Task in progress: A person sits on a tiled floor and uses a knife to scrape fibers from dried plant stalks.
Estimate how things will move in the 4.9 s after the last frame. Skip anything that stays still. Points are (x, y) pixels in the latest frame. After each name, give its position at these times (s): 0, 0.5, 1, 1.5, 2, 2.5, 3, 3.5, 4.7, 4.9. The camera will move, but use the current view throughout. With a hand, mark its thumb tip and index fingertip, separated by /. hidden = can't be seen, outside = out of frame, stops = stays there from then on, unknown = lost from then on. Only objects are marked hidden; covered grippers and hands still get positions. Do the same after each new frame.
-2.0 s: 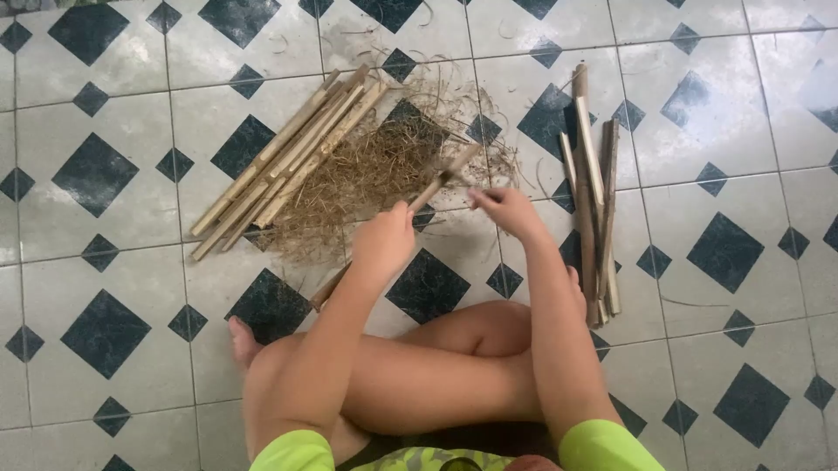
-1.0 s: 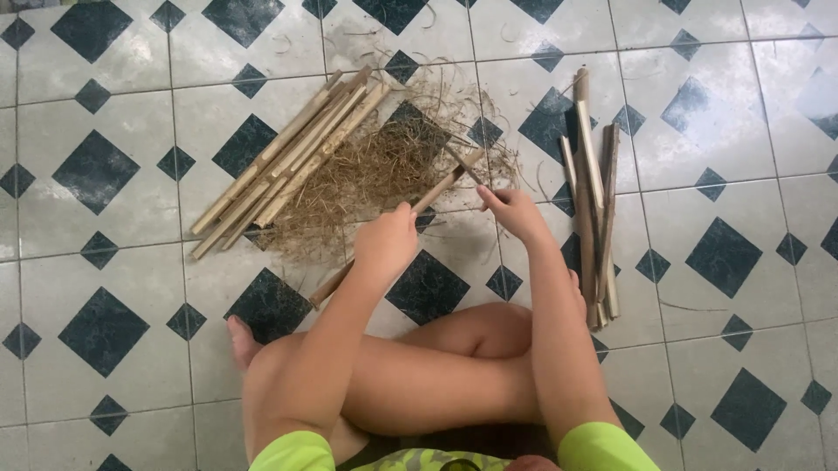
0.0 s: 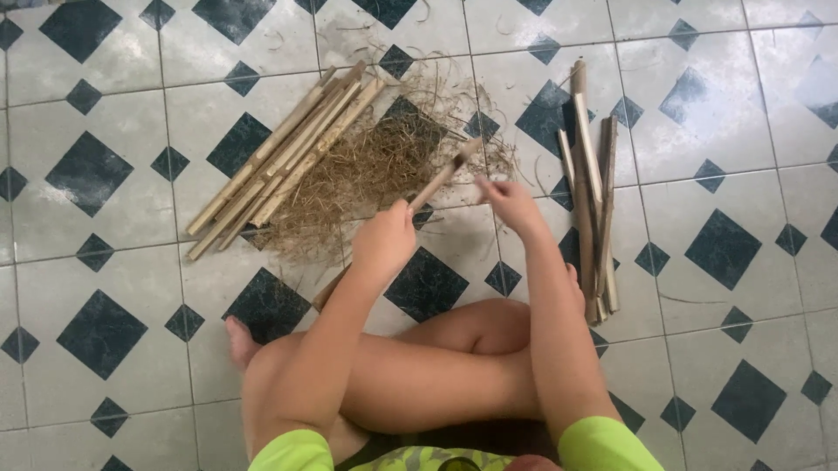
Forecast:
split bamboo stalk: (397, 222) (398, 224) (397, 224) (398, 225) (393, 223) (394, 221) (396, 219) (394, 240) stops
dark-bladed knife: (475, 174) (457, 193) (457, 191) (456, 193) (471, 176) (456, 195) (459, 191) (452, 204) (466, 187) (446, 206)
left hand: (403, 211)/(403, 220) (407, 212)/(406, 223) (404, 212)/(403, 223) (406, 214)/(403, 219) (402, 220)/(398, 209) (400, 221)/(392, 213) (405, 224)/(400, 209) (404, 243)/(400, 220) (399, 245)/(397, 227) (398, 248)/(398, 226)
right hand: (479, 181)/(482, 200) (467, 201)/(469, 225) (469, 198)/(474, 214) (468, 205)/(469, 223) (474, 188)/(476, 209) (466, 205)/(466, 215) (471, 199)/(471, 215) (455, 210)/(461, 223) (466, 194)/(477, 213) (448, 211)/(457, 220)

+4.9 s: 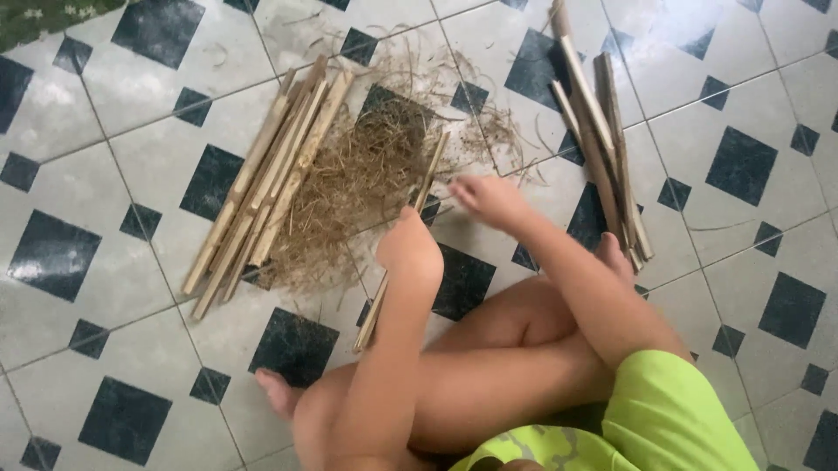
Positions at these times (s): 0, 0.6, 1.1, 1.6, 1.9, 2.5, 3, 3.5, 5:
dark-bladed knife: (448, 183) (453, 176) (464, 158) (443, 171) (449, 181) (430, 191) (438, 181) (452, 171) (451, 169)
left hand: (412, 242)/(404, 218) (415, 243)/(403, 219) (413, 238)/(404, 222) (415, 242)/(402, 220) (414, 244)/(404, 220) (417, 218)/(410, 229) (415, 220)/(409, 236) (415, 219)/(408, 237) (406, 221)/(404, 239)
right hand: (452, 189)/(461, 195) (457, 181)/(461, 185) (469, 164)/(477, 172) (458, 181)/(467, 191) (461, 185)/(463, 195) (450, 199)/(463, 204) (450, 191)/(464, 200) (465, 184)/(473, 190) (467, 180)/(470, 184)

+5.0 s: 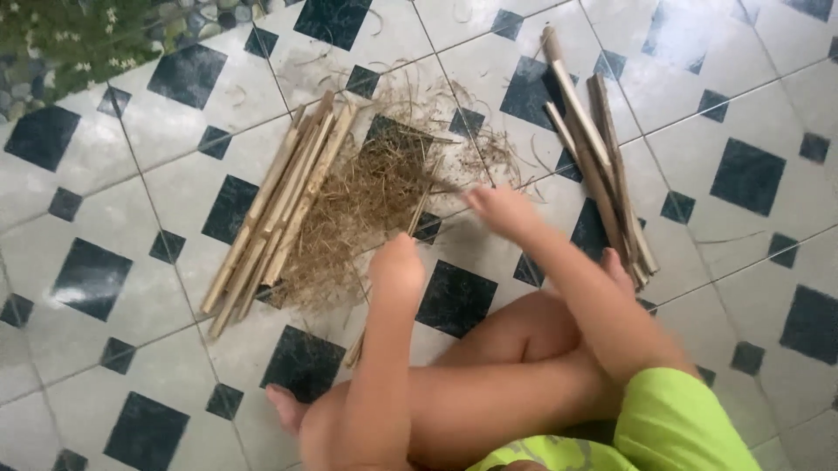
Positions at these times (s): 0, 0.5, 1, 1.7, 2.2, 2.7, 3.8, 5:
left hand: (408, 237)/(407, 255) (414, 227)/(402, 252) (414, 230)/(399, 245) (414, 226)/(400, 250) (411, 227)/(400, 252) (412, 226)/(403, 252) (414, 234)/(402, 253) (403, 256)/(398, 236)

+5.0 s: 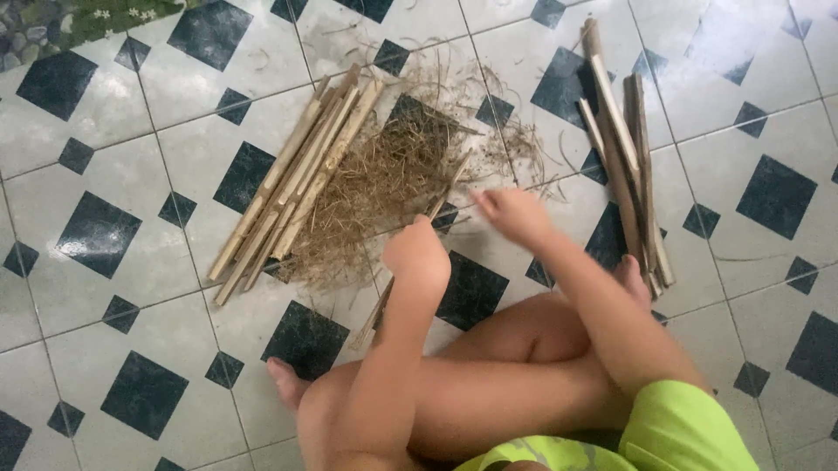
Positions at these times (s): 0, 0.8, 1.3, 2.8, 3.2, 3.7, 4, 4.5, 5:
dark-bladed knife: (463, 190) (466, 181) (444, 207) (480, 185) (470, 184) (476, 177) (482, 174) (498, 168) (488, 171)
left hand: (421, 245)/(416, 224) (429, 237)/(425, 245) (429, 236)/(422, 247) stops
right hand: (477, 199)/(484, 208) (479, 193)/(493, 207) (465, 214)/(481, 224) (490, 201)/(499, 202) (483, 198)/(498, 204) (488, 189)/(507, 201) (498, 185)/(507, 195) (512, 180)/(524, 192) (499, 181)/(513, 201)

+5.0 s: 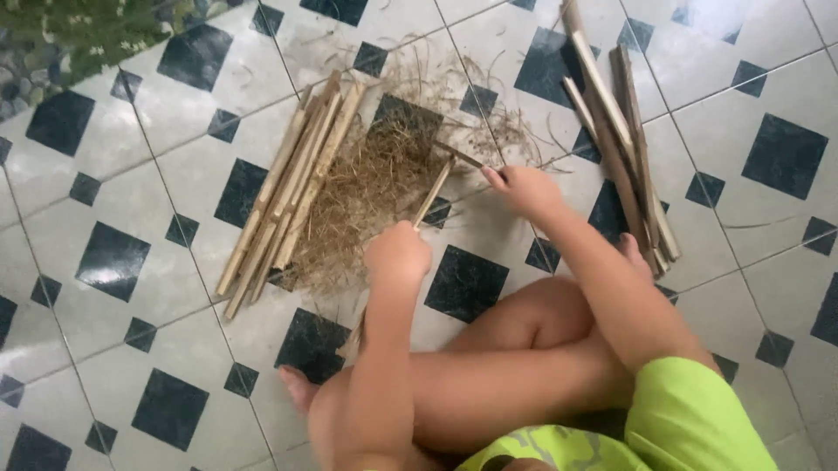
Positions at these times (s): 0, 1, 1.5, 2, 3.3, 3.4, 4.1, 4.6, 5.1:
dark-bladed knife: (475, 164) (466, 176) (474, 160) (444, 203) (453, 171) (445, 190) (451, 185) (434, 197) (446, 184)
left hand: (414, 237)/(410, 245) (405, 247)/(402, 235) (411, 238)/(406, 244) (412, 219)/(406, 244) stops
right hand: (486, 173)/(505, 191) (475, 186)/(492, 199) (485, 170)/(507, 190) (456, 198)/(468, 210) (463, 184)/(489, 199) (458, 195)/(466, 205) (464, 194)/(479, 198) (449, 205)/(461, 215) (456, 191)/(472, 204)

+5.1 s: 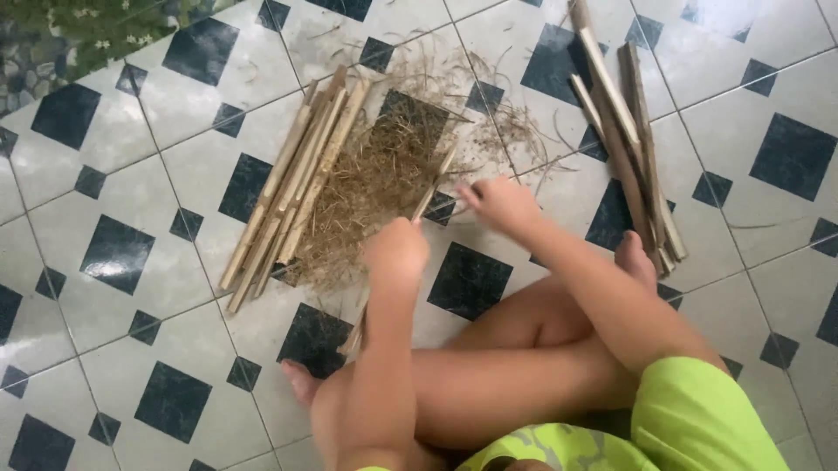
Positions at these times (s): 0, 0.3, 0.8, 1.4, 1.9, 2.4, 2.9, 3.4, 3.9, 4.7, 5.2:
dark-bladed knife: (450, 182) (445, 190) (450, 188) (450, 190) (444, 186) (455, 189) (469, 170) (453, 182) (450, 191) (447, 186) (456, 182)
left hand: (413, 221)/(410, 249) (414, 224)/(412, 243) (414, 225)/(409, 247) (412, 218)/(414, 254) (418, 228)/(413, 248) (409, 250)/(397, 237) (414, 228)/(408, 250) (413, 222)/(411, 251) (410, 224)/(409, 254) (413, 221)/(406, 242) (410, 222)/(403, 241)
right hand: (460, 189)/(477, 202) (455, 193)/(471, 213) (460, 196)/(476, 210) (462, 199)/(478, 210) (457, 197)/(475, 213) (465, 197)/(481, 208) (477, 175)/(494, 192) (463, 185)/(486, 200) (458, 197)/(472, 209) (465, 191)/(478, 209) (471, 186)/(483, 205)

